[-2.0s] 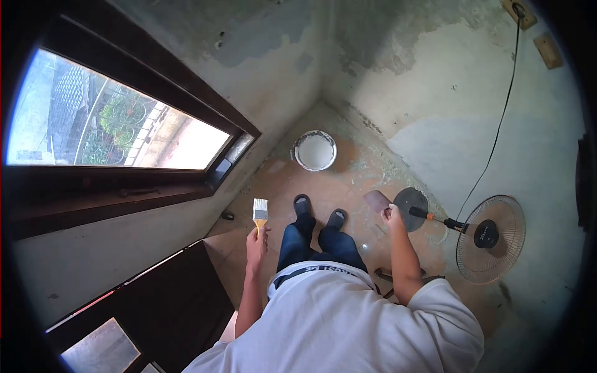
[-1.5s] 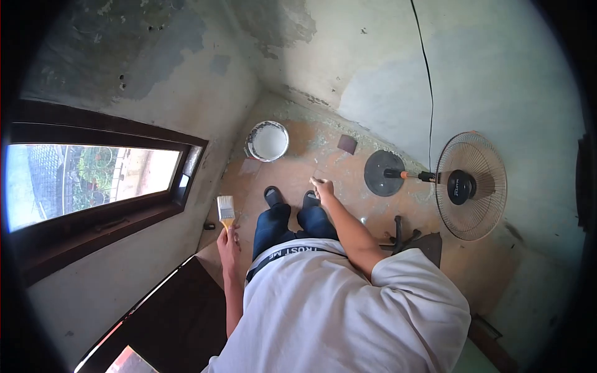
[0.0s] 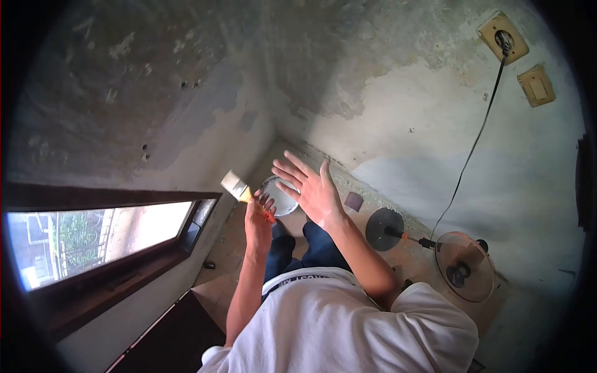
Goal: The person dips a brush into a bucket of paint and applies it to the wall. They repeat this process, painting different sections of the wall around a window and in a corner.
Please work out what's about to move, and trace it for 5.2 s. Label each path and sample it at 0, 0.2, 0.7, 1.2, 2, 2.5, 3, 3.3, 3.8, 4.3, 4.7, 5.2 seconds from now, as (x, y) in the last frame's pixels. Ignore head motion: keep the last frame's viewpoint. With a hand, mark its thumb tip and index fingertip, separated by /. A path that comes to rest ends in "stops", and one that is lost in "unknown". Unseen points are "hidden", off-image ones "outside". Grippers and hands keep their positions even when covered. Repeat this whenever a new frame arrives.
paintbrush with yellow and orange handle: (246, 196) (253, 195) (262, 188) (293, 192) (283, 191) (279, 190) (289, 192) stops
left hand: (250, 199)/(260, 191) (256, 198)/(266, 191) (265, 192)/(272, 183) (268, 215)/(274, 215) (290, 215)/(293, 215) (286, 217)/(289, 219) stops
right hand: (330, 156)/(288, 155) (357, 119)/(278, 117) (277, 207)/(281, 199) (291, 190)/(293, 190) (283, 191)/(285, 192) (279, 190)/(282, 191) (300, 184)/(294, 188) stops

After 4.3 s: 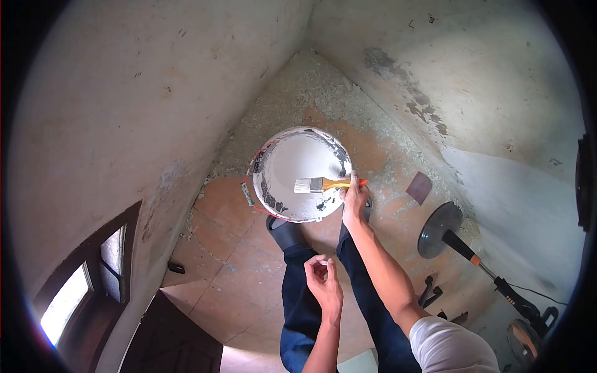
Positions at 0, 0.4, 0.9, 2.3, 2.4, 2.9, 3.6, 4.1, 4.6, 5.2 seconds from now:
paintbrush with yellow and orange handle: (328, 185) (330, 188) (331, 185) (327, 193) (326, 200) (325, 204) (326, 209) (337, 204) (400, 260) hidden
left hand: (331, 259)/(325, 258) (331, 258)/(325, 255) (329, 259)/(325, 256) (325, 259)/(322, 257) (325, 259)/(323, 257) (330, 259)/(327, 256) (329, 271)/(327, 268) (274, 324)/(273, 320) unknown
right hand: (354, 171)/(341, 179) (356, 175)/(342, 184) (359, 170)/(344, 179) (349, 185)/(338, 189) (339, 199)/(333, 202) (336, 213)/(333, 206) (336, 210)/(331, 206) (354, 202)/(343, 202) (442, 248)/(420, 278) unknown

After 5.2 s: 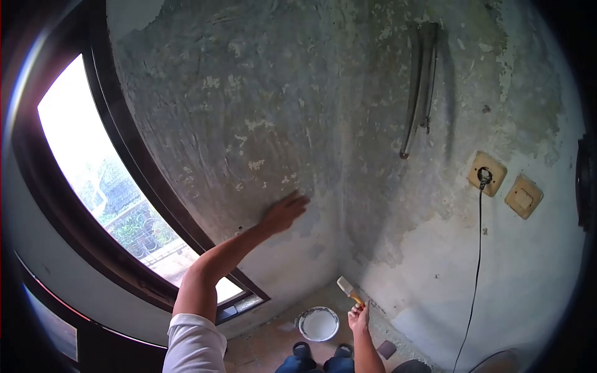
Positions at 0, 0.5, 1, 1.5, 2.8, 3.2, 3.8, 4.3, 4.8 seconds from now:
paintbrush with yellow and orange handle: (353, 295) (355, 299) (345, 282) (338, 249) (332, 207) (262, 249) (237, 257) (271, 240) (248, 249)
left hand: (291, 213)/(306, 199) (309, 223)/(320, 210) (229, 223)/(248, 207) (177, 260)/(181, 254) (211, 237)/(182, 222) (204, 238)/(183, 224) (190, 247)/(180, 229) (195, 295)/(198, 287) (192, 301)/(195, 294)
right hand: (369, 299)/(360, 305) (373, 303)/(363, 307) (364, 283)/(354, 285) (352, 257)/(343, 257) (334, 218)/(333, 213) (274, 255)/(272, 248) (241, 267)/(242, 256) (273, 250)/(276, 242) (251, 258)/(251, 248)

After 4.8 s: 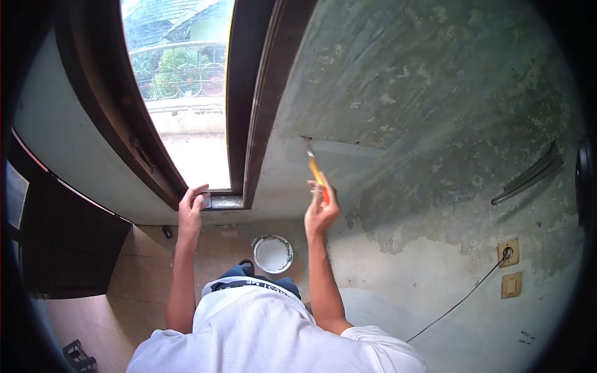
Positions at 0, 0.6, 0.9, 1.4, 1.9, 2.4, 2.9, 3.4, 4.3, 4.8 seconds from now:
paintbrush with yellow and orange handle: (315, 172) (285, 170) (309, 168) (291, 159) (279, 167) (281, 174) (328, 182) (325, 188) (340, 174) (356, 167)
left hand: (201, 195)/(207, 186) (198, 208)/(204, 198) (191, 212)/(197, 202) (201, 210)/(207, 200) (198, 212)/(203, 203) (196, 218)/(201, 209) (209, 221)/(215, 213) (230, 245)/(235, 240) (237, 223)/(242, 218) (225, 204)/(232, 200)
right hand: (316, 184)/(318, 172) (291, 187)/(295, 175) (304, 187)/(315, 173) (296, 182)/(300, 163) (285, 190)/(286, 170) (287, 196)/(286, 177) (342, 199)/(341, 188) (335, 201)/(337, 192) (349, 191)/(349, 181) (363, 189)/(362, 175)

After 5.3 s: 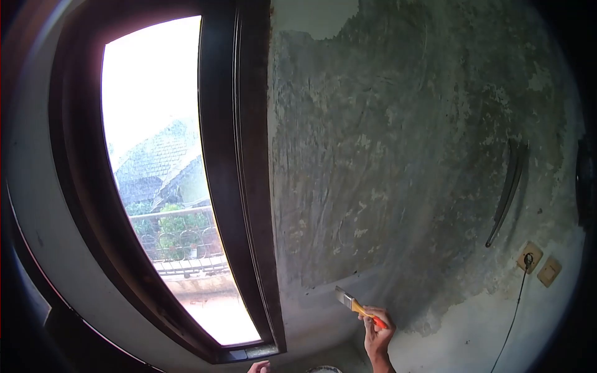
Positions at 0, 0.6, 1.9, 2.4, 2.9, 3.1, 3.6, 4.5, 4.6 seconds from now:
paintbrush with yellow and orange handle: (358, 308) (323, 315) (298, 304) (295, 328) (292, 317) (293, 310) (288, 313) (341, 334) (353, 343)
left hand: (266, 367)/(269, 362) (255, 364)/(258, 358) outside/(255, 370) outside/(258, 370) outside/(262, 368) outside/(262, 370) outside/(262, 367) outside/(282, 371) outside/(285, 368)
right hand: (366, 314)/(366, 313) (332, 328)/(330, 319) (311, 310)/(296, 305) (307, 334)/(296, 330) (303, 328)/(292, 324) (306, 319)/(293, 313) (303, 322)/(290, 321) (344, 335)/(344, 333) (359, 340)/(358, 340)

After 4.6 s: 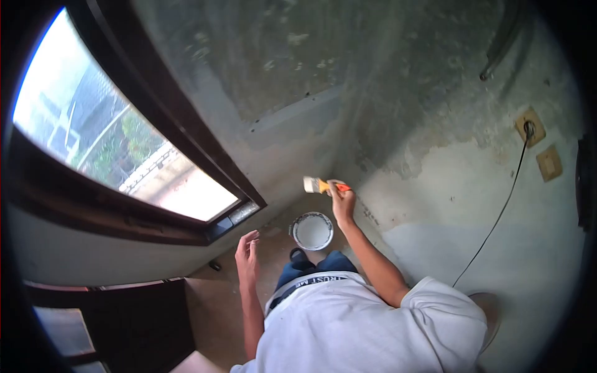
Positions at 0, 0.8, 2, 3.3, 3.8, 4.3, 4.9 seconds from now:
paintbrush with yellow and orange handle: (324, 186) (339, 118) (356, 115) (284, 170) (342, 214) (320, 232) (320, 224)
left hand: (254, 240)/(256, 232) (291, 232)/(293, 226) (290, 232)/(291, 224) (317, 242)/(317, 234) (314, 264)/(316, 264) (298, 265)/(302, 266) (296, 251)/(297, 251)
right hand: (330, 182)/(329, 182) (337, 131)/(341, 120) (355, 125)/(360, 114) (290, 193)/(287, 176) (342, 212)/(341, 212) (324, 230)/(324, 232) (321, 224)/(323, 223)

